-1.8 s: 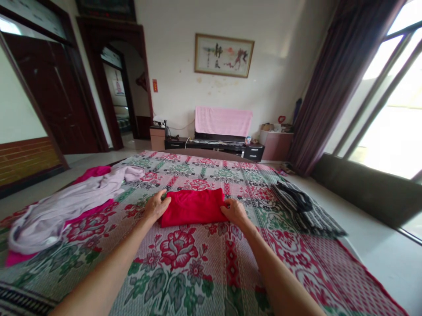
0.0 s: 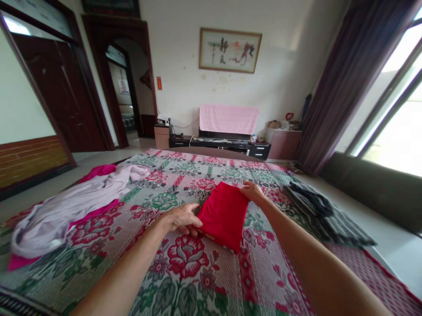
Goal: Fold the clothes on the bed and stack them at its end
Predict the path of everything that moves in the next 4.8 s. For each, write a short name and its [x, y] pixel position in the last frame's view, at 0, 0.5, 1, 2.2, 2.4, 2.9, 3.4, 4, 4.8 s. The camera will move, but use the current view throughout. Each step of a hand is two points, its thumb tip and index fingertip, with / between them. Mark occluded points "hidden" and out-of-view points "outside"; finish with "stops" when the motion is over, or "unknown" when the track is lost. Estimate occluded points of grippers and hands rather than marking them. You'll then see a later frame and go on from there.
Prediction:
folded red garment: [224, 215] [222, 214] [222, 215] [316, 210] [324, 209] [332, 209] [325, 208] stops
left hand: [201, 226]/[197, 205] [202, 218]/[199, 220] [203, 220]/[197, 218] [308, 221]/[300, 218] [319, 221]/[312, 219] [341, 227]/[330, 223] [334, 229]/[330, 226] [325, 230]/[322, 227] unknown
right hand: [239, 187]/[242, 183] [247, 201]/[248, 196] [242, 194]/[243, 195] [326, 181]/[323, 178] [332, 180]/[328, 177] [323, 177]/[323, 173] [349, 215]/[354, 222] [360, 222]/[357, 223] [232, 210]/[227, 210]

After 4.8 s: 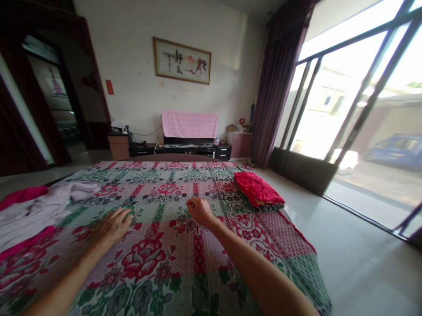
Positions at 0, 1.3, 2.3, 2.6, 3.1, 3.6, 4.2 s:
pale pink shirt: [36, 212] [36, 212] [30, 232] [103, 224] [121, 226] [121, 227] [149, 222]
right hand: [190, 206]/[186, 207] [184, 207]/[181, 209] [184, 206]/[181, 209] [184, 207]/[181, 209] [184, 207]/[181, 209] [144, 240]/[136, 223] [178, 196]/[173, 199]

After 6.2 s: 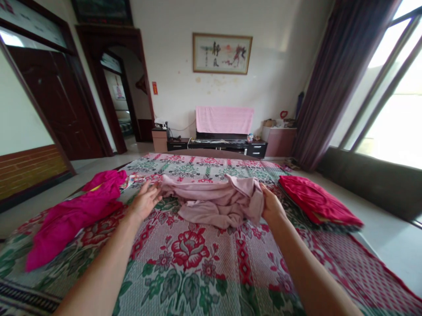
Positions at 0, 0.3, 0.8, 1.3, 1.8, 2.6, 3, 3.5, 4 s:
pale pink shirt: [212, 200] [212, 203] [210, 203] [204, 201] stops
left hand: [156, 190]/[153, 180] [171, 194]/[170, 190] [186, 209]/[188, 209] [149, 192]/[148, 192] [147, 197]/[149, 191] [202, 220]/[204, 215] [200, 211]/[205, 213] [193, 196]/[193, 201] [177, 190]/[178, 194]

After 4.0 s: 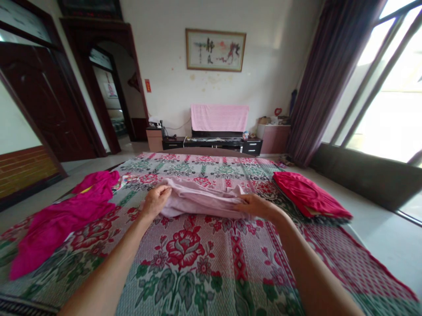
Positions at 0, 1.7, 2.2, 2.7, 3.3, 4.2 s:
pale pink shirt: [201, 198] [201, 200] [200, 207] [197, 214] [194, 217] [193, 195]
left hand: [171, 189]/[172, 192] [173, 199]/[179, 196] [185, 226]/[192, 225] [170, 191]/[170, 183] [177, 190]/[176, 184] [163, 181]/[163, 168]
right hand: [234, 204]/[236, 209] [240, 195]/[237, 197] [251, 195]/[244, 195] [245, 205]/[250, 210] [240, 215]/[233, 205] [223, 179]/[219, 174]

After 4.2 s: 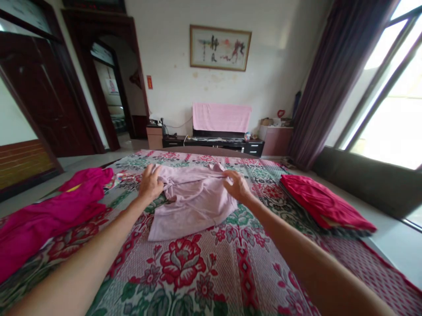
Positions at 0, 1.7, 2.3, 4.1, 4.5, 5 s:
pale pink shirt: [193, 198] [204, 192] [201, 200] [199, 199] stops
left hand: [160, 181]/[161, 167] [136, 184]/[142, 182] [151, 193]/[151, 198] unknown
right hand: [227, 181]/[222, 175] [245, 192]/[255, 202] [253, 207]/[261, 214] [241, 198]/[245, 188] [241, 198]/[243, 188] [250, 203]/[246, 200]

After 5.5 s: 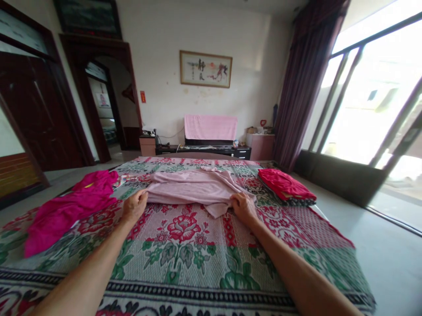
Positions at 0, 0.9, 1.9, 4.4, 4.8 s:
left hand: [145, 193]/[149, 191] [147, 195]/[150, 194] [149, 199]/[154, 198] [157, 184]/[158, 182] [159, 195]/[159, 194]
right hand: [234, 200]/[230, 199] [231, 206]/[231, 214] [238, 209]/[234, 213] [226, 178]/[223, 175] [216, 194]/[215, 197]

